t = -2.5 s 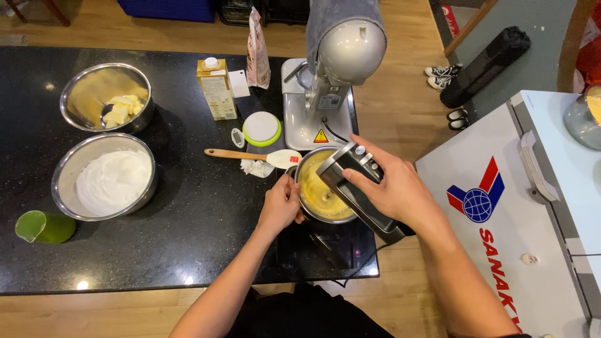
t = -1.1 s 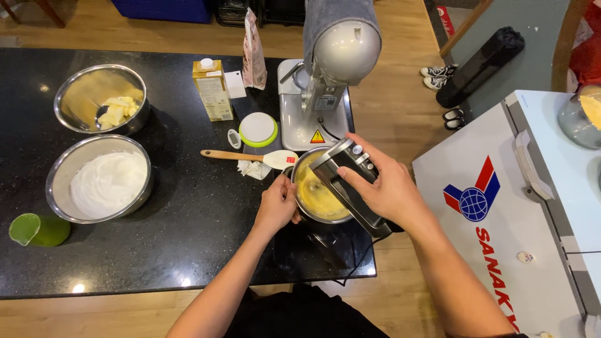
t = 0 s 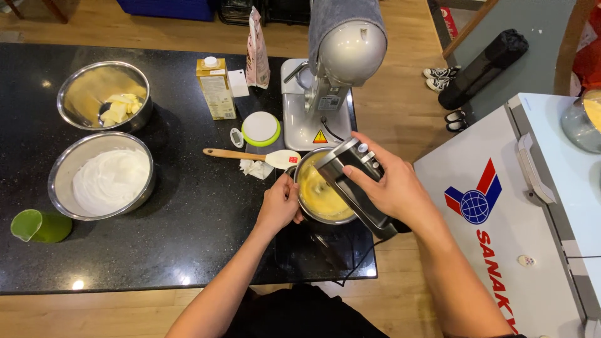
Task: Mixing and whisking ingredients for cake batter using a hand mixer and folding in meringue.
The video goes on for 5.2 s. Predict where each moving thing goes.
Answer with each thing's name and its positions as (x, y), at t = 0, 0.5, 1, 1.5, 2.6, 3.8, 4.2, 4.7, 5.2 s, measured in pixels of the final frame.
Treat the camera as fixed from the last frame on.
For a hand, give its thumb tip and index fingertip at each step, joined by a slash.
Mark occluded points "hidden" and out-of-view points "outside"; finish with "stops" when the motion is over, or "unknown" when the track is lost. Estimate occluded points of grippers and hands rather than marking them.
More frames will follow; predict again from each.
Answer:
left hand: (295, 185)/(297, 195) (295, 184)/(297, 194) (294, 184)/(296, 194) (294, 185)/(296, 194) (294, 172)/(294, 182) (292, 176)/(293, 186) stops

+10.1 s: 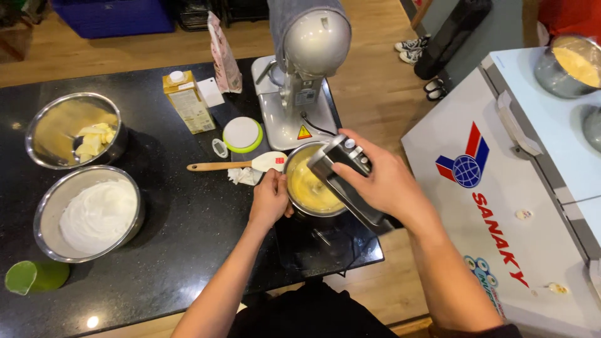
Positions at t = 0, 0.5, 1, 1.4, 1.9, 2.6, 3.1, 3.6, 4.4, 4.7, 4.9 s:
steel bowl of white meringue: (87, 214) (87, 214) (87, 214) (87, 214) (87, 214) (87, 214) (87, 214) (87, 214) (87, 214) (48, 223) (15, 212)
left hand: (285, 177)/(288, 188) (285, 178)/(289, 188) (285, 177)/(289, 188) (285, 177)/(288, 188) (284, 176)/(287, 186) (286, 175)/(289, 185) (286, 175)/(290, 184) (287, 175)/(290, 184) (189, 197)/(194, 201) (138, 207)/(136, 203) (104, 190)/(110, 193)
right hand: (336, 175)/(340, 135) (335, 170)/(338, 132) (331, 171)/(336, 134) (333, 172)/(335, 137) (334, 174)/(335, 137) (331, 171)/(336, 131) (332, 169)/(337, 130) (336, 171)/(341, 132) (355, 174)/(364, 139) (358, 169)/(377, 142) (360, 177)/(381, 155)

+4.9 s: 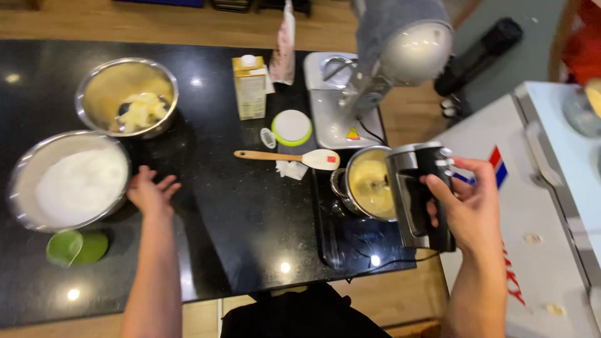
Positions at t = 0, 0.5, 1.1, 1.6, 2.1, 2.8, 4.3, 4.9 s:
black and silver hand mixer: (421, 194) (419, 200) (422, 198) (411, 193) (412, 196) (444, 204) (464, 217) (352, 230)
small steel bowl of egg yolk mixture: (377, 183) (377, 183) (377, 183) (377, 183) (377, 183) (382, 184) (369, 171) (233, 136)
steel bowl of butter: (127, 98) (125, 115) (205, 206) stops
steel bowl of white meringue: (69, 181) (56, 185) stops
left hand: (142, 168)/(144, 171) (125, 142)/(143, 138) (187, 246)/(208, 251) (345, 186)/(342, 195) (342, 182)/(344, 191) (351, 178)/(349, 191) (329, 171)/(325, 179) (198, 146)/(201, 156)
right hand: (434, 182)/(457, 163) (431, 185)/(450, 167) (435, 188)/(445, 170) (426, 183)/(434, 164) (428, 182)/(435, 174) (469, 195)/(471, 185) (504, 236)/(523, 224) (379, 258)/(380, 232)

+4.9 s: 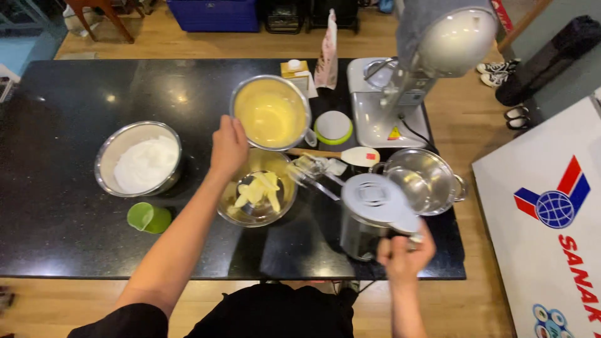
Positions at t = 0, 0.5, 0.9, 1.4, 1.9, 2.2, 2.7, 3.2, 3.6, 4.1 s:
black and silver hand mixer: (376, 214) (301, 217) (311, 221) (302, 216) stops
small steel bowl of egg yolk mixture: (270, 113) (180, 110) (178, 97) (176, 96) (169, 102) (175, 109) (178, 126) (185, 130) (186, 140) (186, 137)
white spatula with wooden handle: (332, 155) (332, 155) (332, 155) (316, 150) (333, 105) (261, 114) (217, 122) (243, 121) (212, 141) (213, 134)
left hand: (238, 121)/(239, 131) (153, 127)/(152, 135) (150, 121)/(150, 130) (149, 125)/(152, 136) (143, 120)/(151, 130) (146, 109)/(152, 122) (154, 114)/(154, 123) (170, 127)/(165, 132) (170, 132)/(163, 136) (176, 135)/(169, 139)
right hand: (401, 238)/(404, 215) (315, 239)/(310, 220) (333, 251)/(340, 216) (326, 144)/(322, 148) (329, 101)/(319, 110) (279, 143)/(279, 123) (246, 129)/(225, 114) (262, 132)/(259, 132) (218, 139)/(213, 138) (228, 133)/(227, 134)

